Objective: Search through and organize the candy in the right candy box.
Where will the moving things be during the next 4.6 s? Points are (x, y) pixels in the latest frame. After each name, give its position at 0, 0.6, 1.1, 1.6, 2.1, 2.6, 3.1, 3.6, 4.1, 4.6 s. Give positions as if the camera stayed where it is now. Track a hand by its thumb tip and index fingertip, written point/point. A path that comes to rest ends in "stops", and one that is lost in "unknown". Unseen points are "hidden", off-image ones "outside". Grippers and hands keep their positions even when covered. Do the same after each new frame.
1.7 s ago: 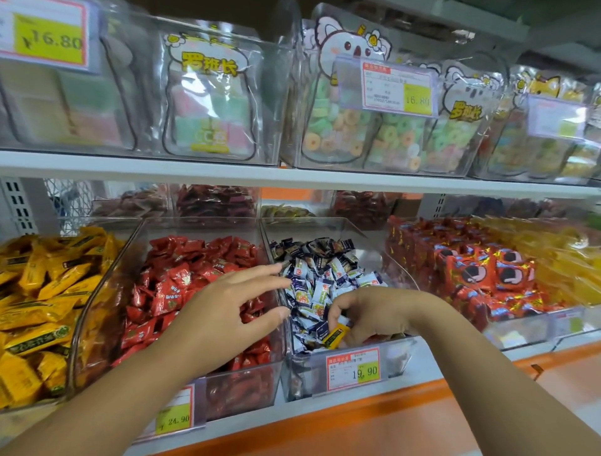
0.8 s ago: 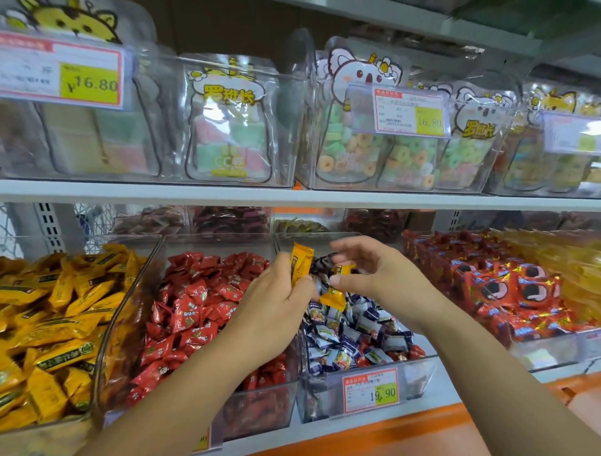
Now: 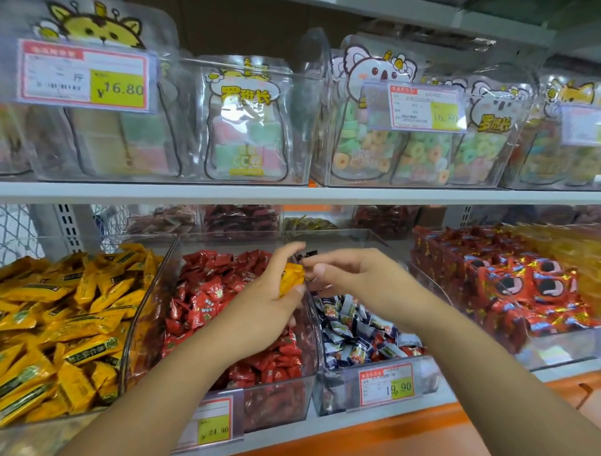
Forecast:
yellow wrapped candies: (292, 278) (282, 298) (290, 306) (290, 308) (291, 318) stops
navy and white wrapped candies: (355, 331) (348, 304) (353, 309) (350, 306) (345, 327) (349, 305) (350, 305) (357, 312) (352, 317) (352, 317)
red wrapped candy: hidden hidden (384, 315) (338, 284) (287, 250) hidden hidden hidden hidden hidden
left hand: (305, 280)/(312, 242) (299, 295)/(305, 294) (315, 306)/(323, 294) (313, 308)/(322, 293) (322, 326)/(325, 302) (322, 327)/(326, 301) (323, 329)/(326, 306) (323, 328)/(327, 303) stops
right hand: (315, 269)/(300, 264) (376, 349)/(390, 341) (386, 301)/(388, 305) (381, 361)/(382, 358) (293, 235)/(284, 230) (400, 348)/(385, 331) (390, 360)/(372, 340) (354, 276)/(353, 251) (364, 300)/(358, 285) (373, 277)/(368, 272)

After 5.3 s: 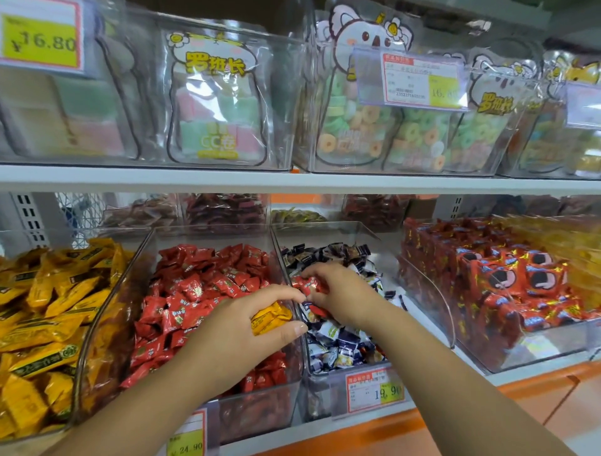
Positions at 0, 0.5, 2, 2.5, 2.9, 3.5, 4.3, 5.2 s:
navy and white wrapped candies: (336, 324) (336, 324) (336, 324) (335, 289) (348, 320) (339, 305) (347, 323) (338, 330)
bunch of red wrapped candies: hidden hidden hidden hidden hidden hidden (320, 300) (315, 288)
left hand: (308, 326)/(312, 294) (306, 328)/(311, 300) (305, 327)/(308, 300) (307, 328)/(311, 304) (305, 329)/(312, 305) (306, 331)/(311, 301) (305, 330)/(310, 301) (305, 326)/(310, 307)
right hand: (306, 290)/(301, 272) (293, 283)/(286, 267) (307, 257)/(294, 257) (326, 362)/(319, 305) (314, 272)/(316, 248) (361, 379)/(363, 324) (310, 256)/(320, 231) (316, 282)/(317, 259)

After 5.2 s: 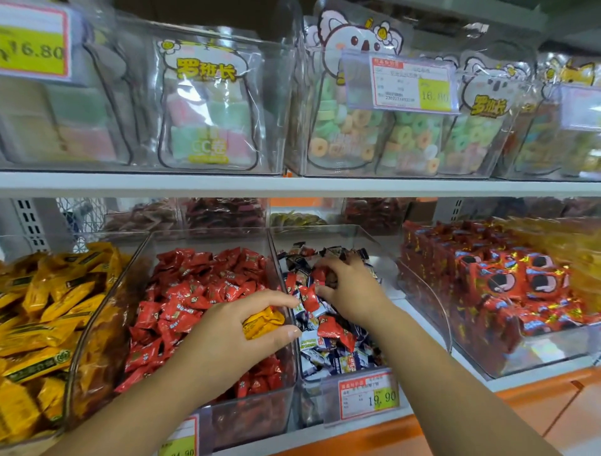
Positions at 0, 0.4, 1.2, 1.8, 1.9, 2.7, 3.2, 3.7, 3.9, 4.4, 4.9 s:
bunch of red wrapped candies: (308, 291) (308, 291) (307, 292) (302, 308) (301, 308) (293, 295) (299, 322) hidden hidden hidden hidden
right hand: (313, 286)/(314, 263) (360, 260)/(353, 257) (315, 289)/(313, 264) (303, 304)/(294, 291) (304, 302)/(300, 293) (289, 299)/(285, 294) (296, 335)/(297, 322) (271, 234)/(269, 231) (344, 342)/(337, 329) (352, 331)/(336, 311) (324, 331)/(318, 315)

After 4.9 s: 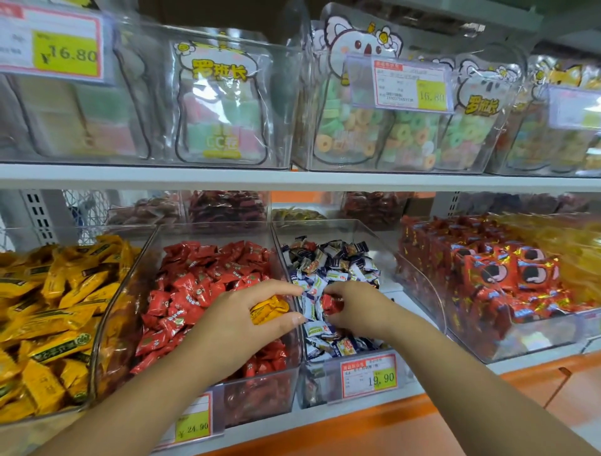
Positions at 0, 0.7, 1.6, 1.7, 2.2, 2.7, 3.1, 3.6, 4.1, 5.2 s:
navy and white wrapped candies: (333, 277) (333, 277) (333, 277) (333, 277) (333, 277) (336, 274) (342, 301) (336, 299) (328, 294) (332, 304)
bunch of red wrapped candies: (332, 304) (335, 256) hidden hidden hidden hidden hidden hidden hidden hidden
red wrapped candy: hidden hidden (309, 246) (300, 246) (238, 248) hidden hidden hidden hidden hidden
right hand: (326, 319)/(320, 304) (334, 262)/(332, 261) (313, 236)/(308, 231) (302, 248)/(298, 239) (287, 218)/(282, 207) (304, 352)/(304, 285) (342, 273)/(352, 274) (370, 316)/(368, 311) (352, 333)/(339, 293) (351, 318)/(336, 289)

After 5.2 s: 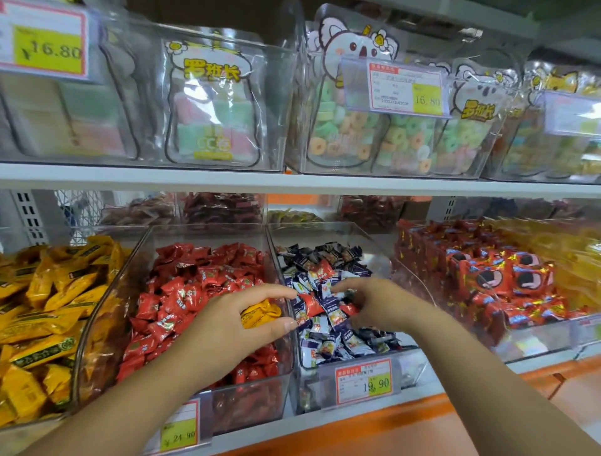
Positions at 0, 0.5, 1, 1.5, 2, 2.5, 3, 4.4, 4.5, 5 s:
navy and white wrapped candies: (329, 306) (329, 306) (329, 306) (329, 306) (329, 306) (329, 306) (324, 294) (332, 304) (334, 305) (329, 314)
bunch of red wrapped candies: (312, 305) (312, 305) (306, 308) (308, 312) (321, 288) hidden hidden hidden hidden hidden
right hand: (345, 323)/(330, 293) (325, 283)/(310, 269) (306, 304)/(293, 290) (313, 305)/(303, 298) (319, 299)/(314, 288) (313, 279)/(315, 265) (345, 353)/(329, 306) (355, 309)/(348, 285) (354, 288)/(350, 264) (357, 276)/(351, 278)

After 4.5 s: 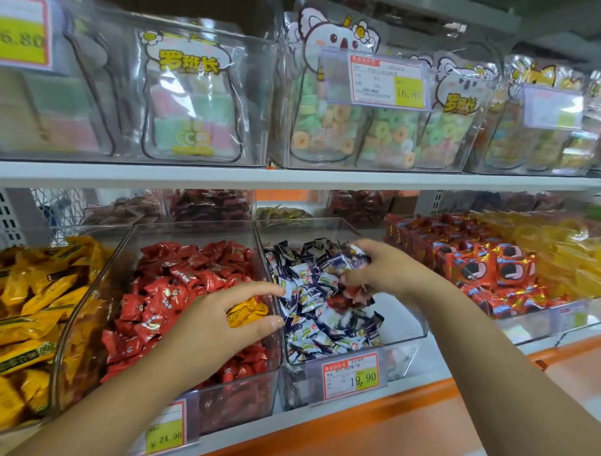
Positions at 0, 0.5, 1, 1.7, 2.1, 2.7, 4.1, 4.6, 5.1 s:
navy and white wrapped candies: (321, 301) (317, 310) (317, 310) (317, 310) (317, 310) (318, 298) (317, 313) (317, 313) (314, 308)
red wrapped candy: hidden hidden hidden hidden hidden hidden (285, 283) (203, 252) hidden
right hand: (342, 283)/(338, 259) (345, 271)/(339, 273) (350, 296)/(355, 302) (302, 288)/(306, 290) (248, 233)/(241, 213) (318, 306)/(337, 275) (289, 280)/(285, 283) (270, 241)/(262, 228) (307, 314)/(306, 292)

